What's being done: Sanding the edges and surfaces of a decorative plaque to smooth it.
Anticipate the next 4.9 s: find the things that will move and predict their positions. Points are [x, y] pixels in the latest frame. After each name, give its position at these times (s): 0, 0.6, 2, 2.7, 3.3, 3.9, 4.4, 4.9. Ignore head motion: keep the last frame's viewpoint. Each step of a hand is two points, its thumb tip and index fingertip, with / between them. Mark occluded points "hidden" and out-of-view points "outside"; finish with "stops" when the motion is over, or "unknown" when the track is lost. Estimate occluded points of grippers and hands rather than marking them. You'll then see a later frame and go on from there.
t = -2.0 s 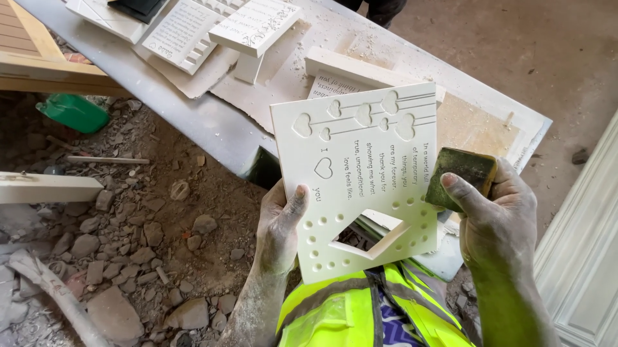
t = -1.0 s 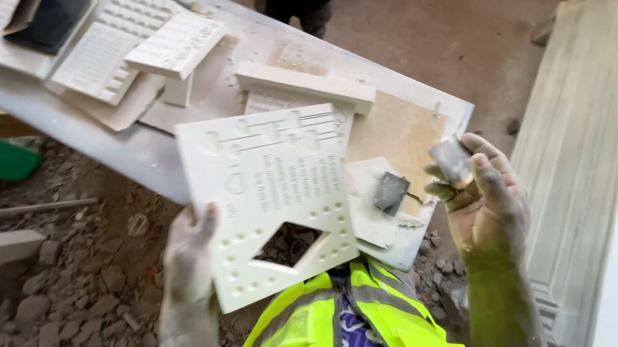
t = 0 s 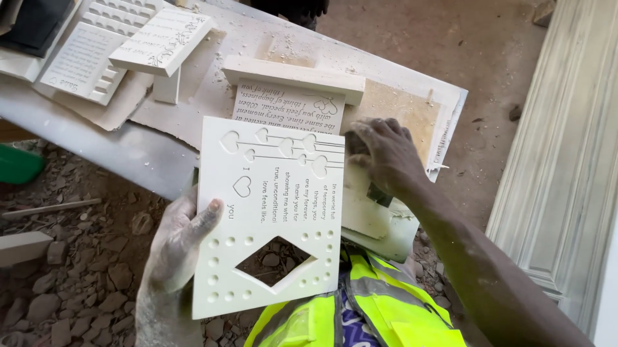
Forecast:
white heart plaque with diamond cutout: [270, 217] [297, 199] [321, 192] [324, 195] [326, 196] [351, 195] [363, 197] [365, 200]
dark folded sandpaper: [357, 143] [378, 167] hidden hidden hidden [386, 189] [392, 199] [392, 204]
left hand: [218, 205]/[229, 164] [276, 170]/[291, 155] [310, 168]/[300, 123] [317, 171]/[303, 124] [318, 173]/[305, 121] [341, 178]/[335, 117] [353, 184]/[346, 119] [354, 188]/[351, 122]
right hand: [350, 164]/[352, 125] [376, 157]/[386, 148] [339, 156]/[336, 140] [340, 148]/[339, 151] [347, 155]/[345, 143] [368, 165]/[377, 172] [370, 175]/[377, 172] [371, 180]/[375, 179]

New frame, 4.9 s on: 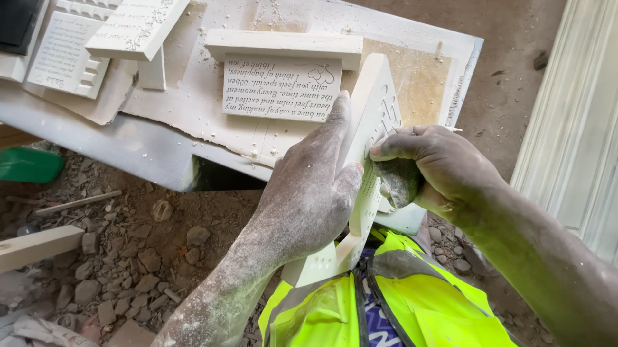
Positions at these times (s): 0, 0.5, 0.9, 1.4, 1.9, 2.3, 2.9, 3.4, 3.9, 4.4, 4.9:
white heart plaque with diamond cutout: [365, 178] [367, 179] [360, 174] [353, 177] [341, 177] [337, 180] [330, 182] [314, 176] [301, 193] [245, 234] [235, 274]
dark folded sandpaper: [398, 179] [398, 184] [396, 165] [386, 164] [375, 155] [371, 149] [410, 151] [441, 153] [406, 218] [351, 251] [346, 267]
left hand: [352, 166]/[344, 92] [356, 165]/[344, 91] [344, 168]/[333, 99] [343, 166]/[328, 98] [330, 164]/[317, 98] [330, 166]/[317, 99] [323, 164]/[308, 105] [250, 178]/[252, 108] [220, 204]/[213, 141] [164, 268]/[145, 197] [188, 298]/[178, 268]
right hand: [373, 155]/[378, 153] [370, 161]/[380, 161] [372, 146]/[377, 147] [364, 151]/[365, 156] [356, 154]/[357, 161] [349, 162]/[358, 166] [347, 166]/[342, 150] [419, 144]/[425, 148] [389, 209]/[391, 205] [327, 240]/[328, 229] [309, 256]/[314, 261]

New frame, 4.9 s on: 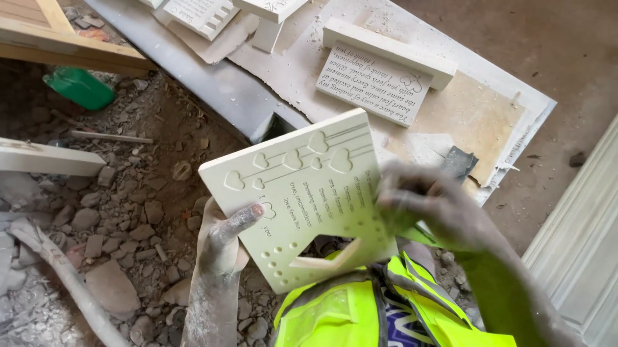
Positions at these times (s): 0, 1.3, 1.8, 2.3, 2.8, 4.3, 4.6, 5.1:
white heart plaque with diamond cutout: [304, 200] [441, 189] [442, 137] [448, 165] [450, 165] [444, 165] stops
dark folded sandpaper: [406, 224] [535, 162] [525, 156] [511, 210] [512, 213] [495, 229] [522, 236] [248, 186]
white script plaque with base bar: [380, 74] [380, 74] [380, 74] [383, 71] [376, 81] [273, 165] [257, 183] [265, 177]
left hand: [262, 202]/[259, 178] [417, 163]/[397, 148] [430, 53]/[418, 48] [391, 42]/[393, 13] [405, 60]/[381, 51] [253, 163]/[288, 164] [229, 174]/[269, 186] [204, 151]/[238, 156]
right hand: [375, 205]/[376, 212] [549, 151]/[537, 172] [512, 148]/[501, 149] [508, 200]/[496, 204] [512, 205]/[503, 205] [494, 221]/[509, 210] [540, 242]/[553, 226] [243, 194]/[214, 192]

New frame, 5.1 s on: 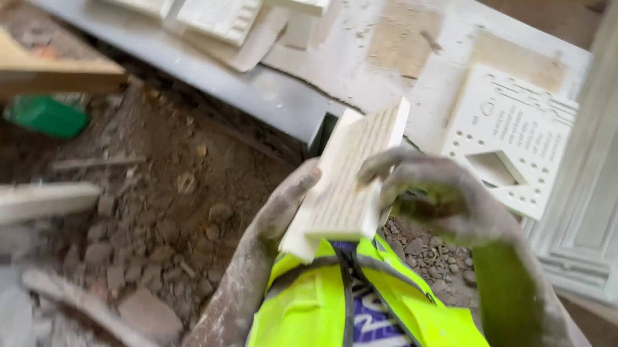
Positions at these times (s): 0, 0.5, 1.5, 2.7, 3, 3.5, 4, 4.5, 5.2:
dark folded sandpaper: [410, 202] [389, 125] [397, 85] hidden hidden hidden hidden hidden [490, 37]
white script plaque with base bar: [348, 181] [362, 117] [409, 76] [403, 81] [391, 92] [399, 84] [398, 86] [390, 93] [385, 109]
left hand: [316, 172]/[336, 168] [364, 159]/[349, 118] [404, 100]/[401, 68] [386, 104]/[386, 108] [368, 117]/[399, 68] [370, 114]/[382, 99] [352, 119]/[390, 84] [363, 124]/[402, 72] [372, 98]/[347, 71]
right hand: [394, 210]/[382, 215] [380, 125]/[377, 123] [400, 119]/[385, 91] [398, 114]/[398, 86] [470, 56]/[451, 58] [415, 106]/[409, 87] [410, 115]/[385, 104] [462, 52]/[452, 41] [491, 48]/[480, 44]

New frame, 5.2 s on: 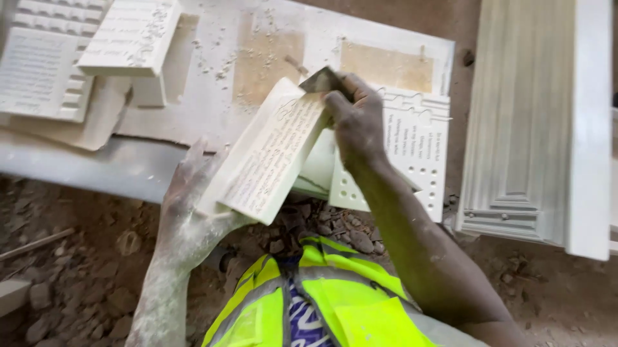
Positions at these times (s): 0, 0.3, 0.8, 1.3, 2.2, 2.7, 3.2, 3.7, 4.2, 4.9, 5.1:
dark folded sandpaper: [322, 82] [325, 78] [303, 103] [233, 192] hidden hidden hidden hidden hidden hidden [260, 87]
white script plaque with base bar: [270, 152] [248, 123] [240, 130] [249, 129] [246, 140] [238, 143] [234, 144] [247, 136] [251, 129] [258, 135] [251, 152]
left hand: [217, 178]/[200, 139] [165, 159]/[156, 124] [198, 138]/[204, 113] [219, 139]/[215, 124] [220, 152]/[227, 138] [211, 151]/[226, 136] [142, 178]/[180, 148] [159, 164]/[195, 147] [176, 161]/[208, 148] [169, 169]/[200, 147] [173, 169]/[194, 157]
right hand: [325, 93]/[315, 89] [320, 90]/[314, 78] [300, 106]/[292, 87] [236, 211]/[224, 175] [264, 155]/[255, 132] [253, 158]/[251, 171] [269, 135]/[262, 131] [227, 157]/[226, 157] [199, 189]/[198, 188] [215, 189]/[192, 169] [271, 100]/[253, 78]

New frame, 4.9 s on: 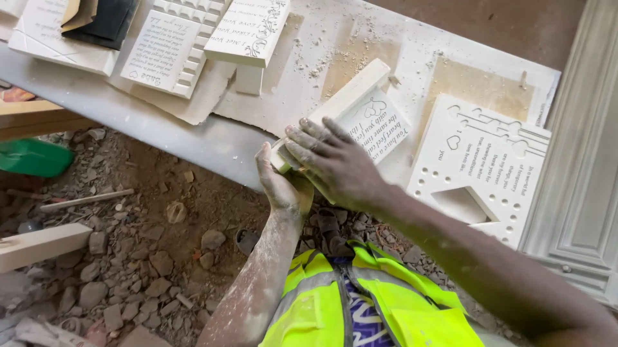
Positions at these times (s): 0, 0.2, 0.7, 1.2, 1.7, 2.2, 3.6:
dark folded sandpaper: hidden [359, 80] hidden hidden hidden hidden [423, 43]
white script plaque with base bar: [350, 125] [334, 141] [333, 137] [335, 124] [351, 116] [352, 106] [333, 103]
left hand: [265, 142]/[294, 128] [264, 144]/[282, 136] [266, 135]/[280, 130] [254, 135]/[277, 126] [274, 136]/[293, 120] [267, 137]/[287, 124] [309, 164]/[284, 118]
right hand: [301, 168]/[285, 147] [366, 94]/[354, 71] [364, 101]/[357, 100] [312, 112]/[300, 86] [282, 171]/[257, 165] [285, 180]/[259, 161] [434, 39]/[418, 36]

